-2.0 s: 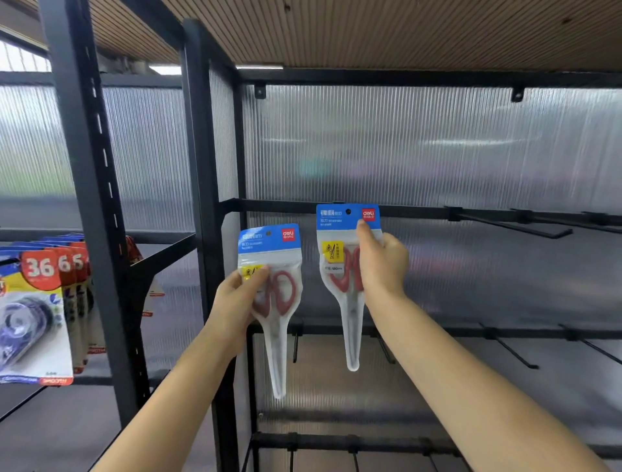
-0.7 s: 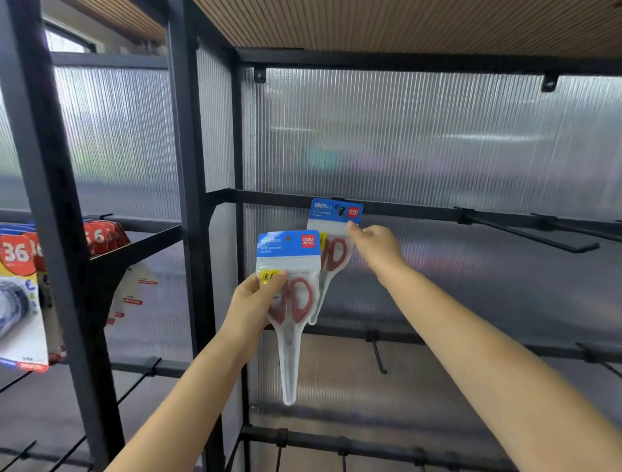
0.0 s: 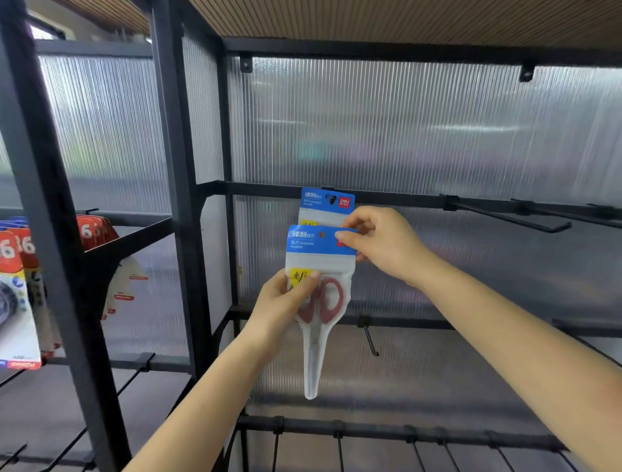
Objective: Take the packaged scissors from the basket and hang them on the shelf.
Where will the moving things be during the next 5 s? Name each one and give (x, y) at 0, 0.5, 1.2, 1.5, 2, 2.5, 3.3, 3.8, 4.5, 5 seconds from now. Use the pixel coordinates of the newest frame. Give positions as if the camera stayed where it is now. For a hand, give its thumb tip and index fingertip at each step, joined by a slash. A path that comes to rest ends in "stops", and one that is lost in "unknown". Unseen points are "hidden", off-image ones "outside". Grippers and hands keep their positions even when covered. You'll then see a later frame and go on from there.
packaged red-handled scissors: (318, 300) (337, 262) (336, 264) (332, 258) (327, 244) stops
left hand: (318, 272)/(323, 268) (314, 254)/(316, 255) (315, 254)/(316, 257) (313, 248)/(313, 255) (311, 236)/(310, 240) (363, 290)/(348, 300) outside outside outside outside
right hand: (334, 233)/(339, 233) (347, 189)/(350, 191) (348, 192)/(349, 196) (343, 195)/(344, 197) (341, 191)/(344, 192) (383, 251)/(388, 236) outside unknown

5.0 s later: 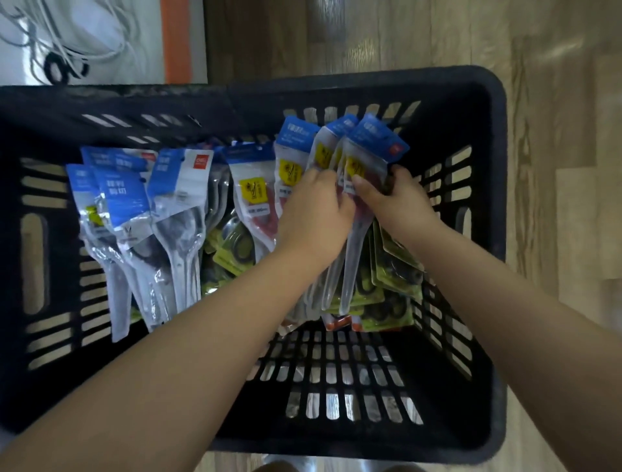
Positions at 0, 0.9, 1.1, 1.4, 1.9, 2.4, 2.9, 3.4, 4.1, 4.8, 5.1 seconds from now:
packaged red-handled scissors: (362, 200) (408, 203) (408, 201) (396, 204) hidden hidden hidden hidden hidden hidden hidden
packaged red-handled scissors: (337, 164) (358, 183) (359, 181) (332, 199) hidden hidden hidden hidden hidden hidden hidden
left hand: (344, 188)/(339, 193) (353, 177)/(341, 180) (352, 179)/(348, 180) (328, 176)/(330, 180) unknown
right hand: (354, 174)/(378, 164) (412, 190)/(436, 173) (407, 189)/(432, 171) (394, 189)/(417, 158) unknown

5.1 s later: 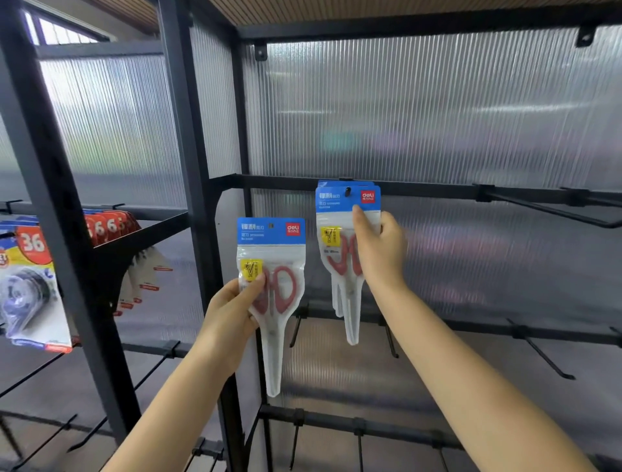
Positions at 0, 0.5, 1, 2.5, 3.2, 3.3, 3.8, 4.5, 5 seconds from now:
packaged red-handled scissors: (349, 255) (347, 245) (345, 223) hidden hidden hidden hidden hidden hidden
packaged red-handled scissors: (272, 293) (289, 300) (323, 312) (343, 255) (341, 240) (342, 243) (342, 243) hidden hidden
left hand: (262, 276)/(274, 275) (279, 282)/(289, 281) (316, 299)/(322, 298) (327, 256)/(332, 262) (325, 244)/(318, 251) (322, 250)/(314, 254) (549, 441)/(522, 396) unknown
right hand: (356, 207)/(357, 222) (357, 198)/(369, 212) (348, 255)/(348, 241) (357, 189)/(363, 192) (362, 222)/(368, 184) (366, 232)/(374, 193) outside unknown

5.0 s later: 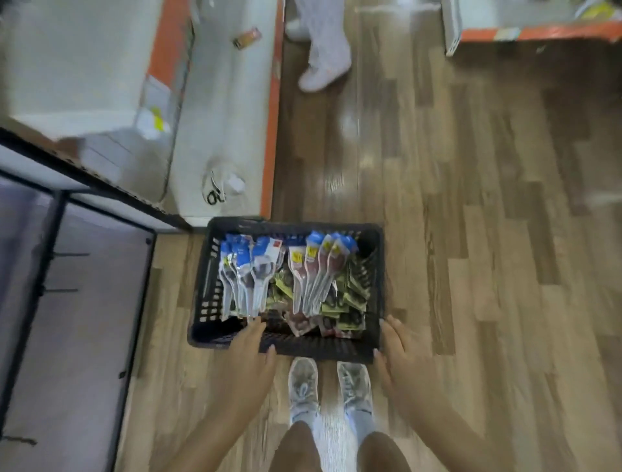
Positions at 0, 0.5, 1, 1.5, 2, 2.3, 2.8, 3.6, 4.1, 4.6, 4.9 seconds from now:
packaged red-handled scissors: (334, 265) (334, 265) (338, 259) (341, 256) (329, 259) (330, 263) (307, 239) hidden hidden hidden hidden
packaged red-handled scissors: (324, 263) (324, 263) (326, 255) (329, 252) (316, 254) (311, 258) (258, 241) hidden hidden hidden hidden
left hand: (273, 343)/(263, 314) (307, 279)/(301, 264) (326, 256)/(325, 249) (328, 250)/(326, 251) (318, 248)/(319, 250) (313, 252)/(317, 254) (258, 231)/(262, 241) unknown
right hand: (377, 347)/(383, 328) (339, 283)/(345, 266) (332, 257)/(340, 246) (339, 254)/(341, 252) (322, 249)/(332, 248) (330, 258)/(332, 253) (303, 224)/(307, 222) unknown

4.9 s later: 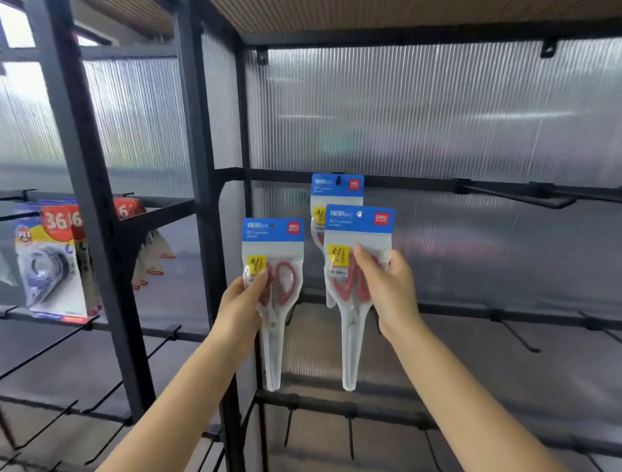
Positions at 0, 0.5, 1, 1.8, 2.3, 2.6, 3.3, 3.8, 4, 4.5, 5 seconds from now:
packaged red-handled scissors: (357, 284) (338, 243) (339, 235) (338, 232) (336, 216) (335, 197) hidden hidden hidden hidden hidden
packaged red-handled scissors: (273, 290) (271, 271) (268, 275) (276, 279) (301, 286) (326, 277) (333, 245) (333, 241) (333, 234) stops
left hand: (266, 271)/(274, 271) (264, 255)/(273, 255) (261, 259)/(270, 256) (269, 262)/(276, 262) (295, 268)/(299, 270) (320, 265)/(324, 268) (317, 242)/(321, 242) (317, 237)/(314, 238) (318, 231)/(315, 233) (321, 229)/(312, 232) (381, 278)/(373, 255)
right hand: (356, 244)/(361, 246) (343, 198)/(344, 198) (348, 179)/(338, 202) (346, 191)/(355, 203) (341, 208)/(348, 203) (344, 218)/(349, 216) (347, 177)/(350, 178) (348, 177)/(352, 177) (349, 177)/(355, 174) (346, 208)/(353, 171) (447, 281)/(452, 236)

